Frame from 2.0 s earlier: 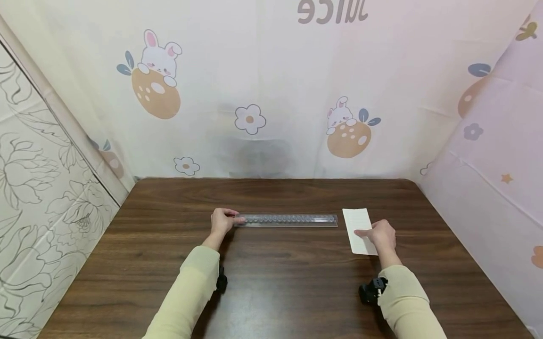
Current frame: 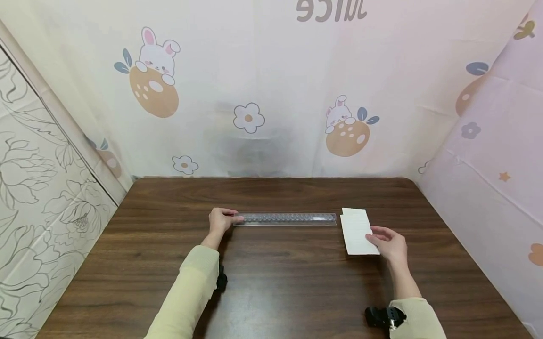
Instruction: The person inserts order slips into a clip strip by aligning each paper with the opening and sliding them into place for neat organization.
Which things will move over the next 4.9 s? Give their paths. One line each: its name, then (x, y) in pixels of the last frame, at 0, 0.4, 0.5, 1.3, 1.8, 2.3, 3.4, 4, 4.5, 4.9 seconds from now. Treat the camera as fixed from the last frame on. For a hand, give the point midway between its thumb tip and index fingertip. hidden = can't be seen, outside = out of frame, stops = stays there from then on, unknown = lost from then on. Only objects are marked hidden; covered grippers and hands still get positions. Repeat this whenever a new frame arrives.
white paper order slip: (359, 234) (355, 239) (354, 239) (349, 242) (342, 240) (335, 237) (330, 236) (329, 236) (326, 236) (323, 236)
right hand: (378, 232) (373, 235) (373, 235) (367, 241) (360, 240) (353, 237) (348, 237) (347, 236) (345, 237) (343, 236)

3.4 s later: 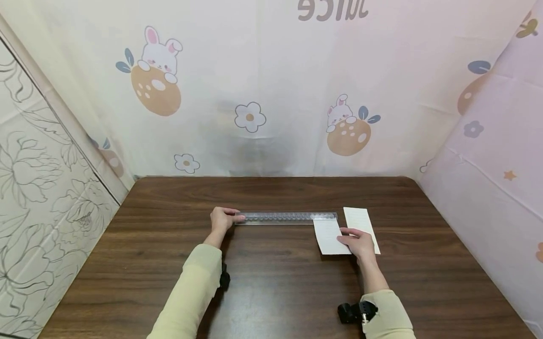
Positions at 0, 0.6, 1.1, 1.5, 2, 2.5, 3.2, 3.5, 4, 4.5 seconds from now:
white paper order slip: (331, 235) (330, 235) (327, 235) (324, 235) (322, 236) (320, 236) (316, 236) (314, 236) (310, 236) (305, 235)
right hand: (350, 236) (349, 235) (346, 236) (344, 235) (340, 236) (339, 235) (334, 236) (332, 236) (329, 236) (323, 235)

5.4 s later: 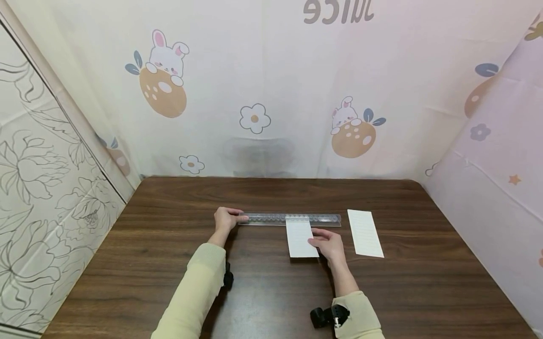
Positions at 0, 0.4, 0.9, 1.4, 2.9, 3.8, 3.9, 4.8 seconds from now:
white paper order slip: (300, 236) (297, 237) (293, 237) (289, 237) (280, 237) (272, 238) (271, 238) (264, 239)
right hand: (319, 237) (314, 237) (311, 237) (307, 237) (297, 236) (289, 237) (288, 237) (281, 237)

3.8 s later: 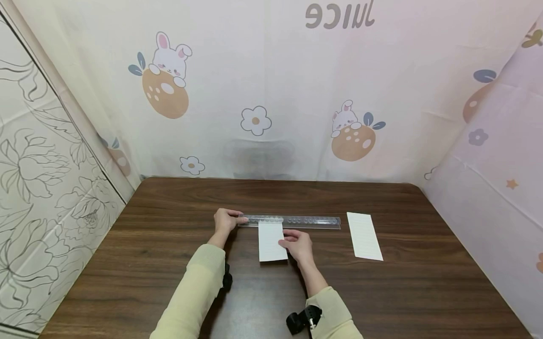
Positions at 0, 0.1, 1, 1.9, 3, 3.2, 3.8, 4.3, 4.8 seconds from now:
white paper order slip: (271, 240) (271, 240) (264, 240) (259, 241) (253, 241) (252, 241) (250, 240) (250, 241) (251, 244)
right hand: (289, 238) (288, 238) (281, 239) (275, 238) (270, 237) (269, 238) (268, 238) (269, 237) (277, 239)

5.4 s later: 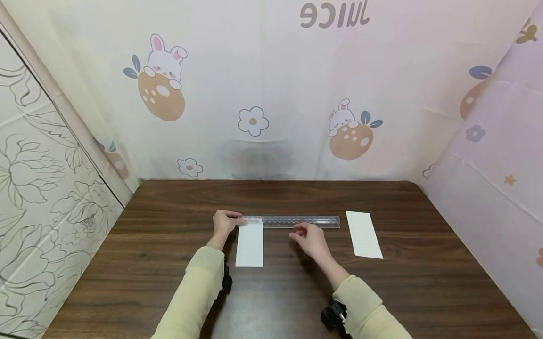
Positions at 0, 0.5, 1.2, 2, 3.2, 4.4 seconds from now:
right hand: (300, 232) (327, 222) (357, 220) (373, 222) (376, 228) (386, 224)

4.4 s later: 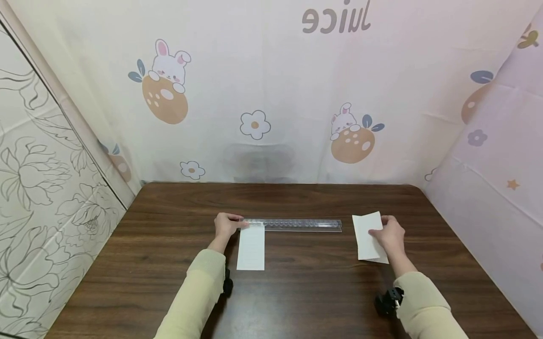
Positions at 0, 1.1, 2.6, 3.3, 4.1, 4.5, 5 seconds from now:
white paper order slip: (368, 234) (362, 240) (341, 243) (337, 242) (332, 242) (328, 241) (325, 241)
right hand: (388, 227) (377, 228) (355, 237) (351, 236) (345, 235) (342, 234) (339, 234)

